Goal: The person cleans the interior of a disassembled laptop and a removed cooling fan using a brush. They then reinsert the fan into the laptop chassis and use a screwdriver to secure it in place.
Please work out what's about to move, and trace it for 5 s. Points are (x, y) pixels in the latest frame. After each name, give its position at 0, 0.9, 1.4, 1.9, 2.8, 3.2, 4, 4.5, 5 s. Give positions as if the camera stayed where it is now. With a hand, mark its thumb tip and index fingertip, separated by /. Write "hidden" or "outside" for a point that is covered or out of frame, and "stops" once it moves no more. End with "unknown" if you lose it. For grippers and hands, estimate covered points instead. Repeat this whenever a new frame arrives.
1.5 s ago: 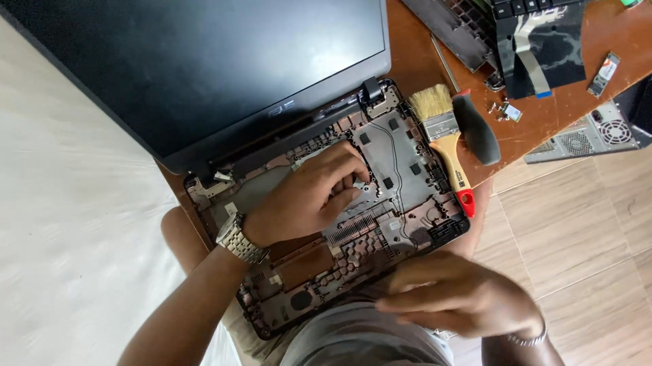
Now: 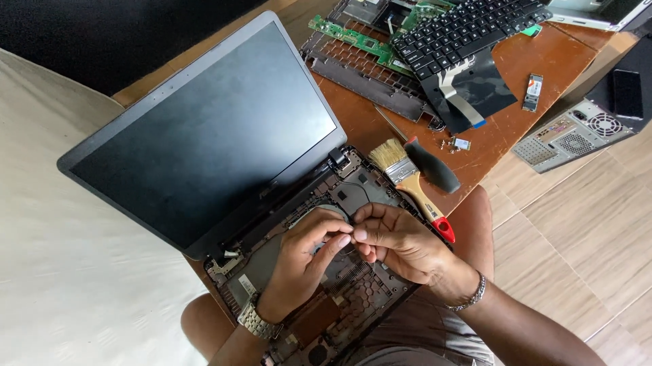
black-handled screwdriver with red collar: (423, 159) (426, 161) (449, 159) (481, 208) (462, 212) (451, 205) (443, 191) stops
tiny screw: (352, 236) hidden hidden hidden (349, 232) (346, 229) (333, 219) (332, 216) (329, 216)
left hand: (346, 235)/(352, 233) (336, 230)/(341, 232) (339, 231)/(343, 234) (341, 234)/(348, 237) (341, 231)/(349, 235) (338, 228)/(345, 231) (338, 230)/(343, 228) (331, 225)/(342, 222) (330, 223)/(340, 223)
right hand: (358, 237)/(356, 223) (432, 187)/(453, 163) (468, 177)/(480, 161) (547, 214)/(550, 178) (517, 216)/(522, 169) (443, 219)/(527, 159) (419, 194)/(517, 135) (420, 196)/(522, 132) (417, 191)/(521, 123)

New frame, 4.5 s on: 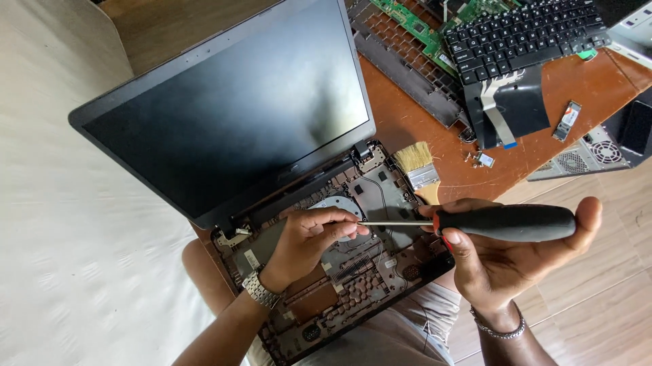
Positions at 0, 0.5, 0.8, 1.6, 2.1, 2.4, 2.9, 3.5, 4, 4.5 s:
black-handled screwdriver with red collar: (477, 223) (475, 218) (470, 216) (457, 212) (446, 213) (442, 212) (440, 214) (436, 218) (427, 223) (387, 230)
left hand: (353, 227)/(362, 224) (352, 225)/(361, 224) (352, 226)/(359, 220) (349, 230)/(351, 221) (346, 228)/(347, 222) (345, 228)/(348, 223) (345, 229)/(348, 228) (351, 230)/(354, 226) stops
right hand: (453, 224)/(589, 206) (452, 220)/(589, 197) (443, 218)/(582, 199) (433, 215)/(539, 189) (422, 217)/(521, 191) (418, 219)/(518, 191) (416, 222)/(516, 193) (410, 231)/(508, 201) (399, 233)/(490, 212) (400, 254)/(421, 222)

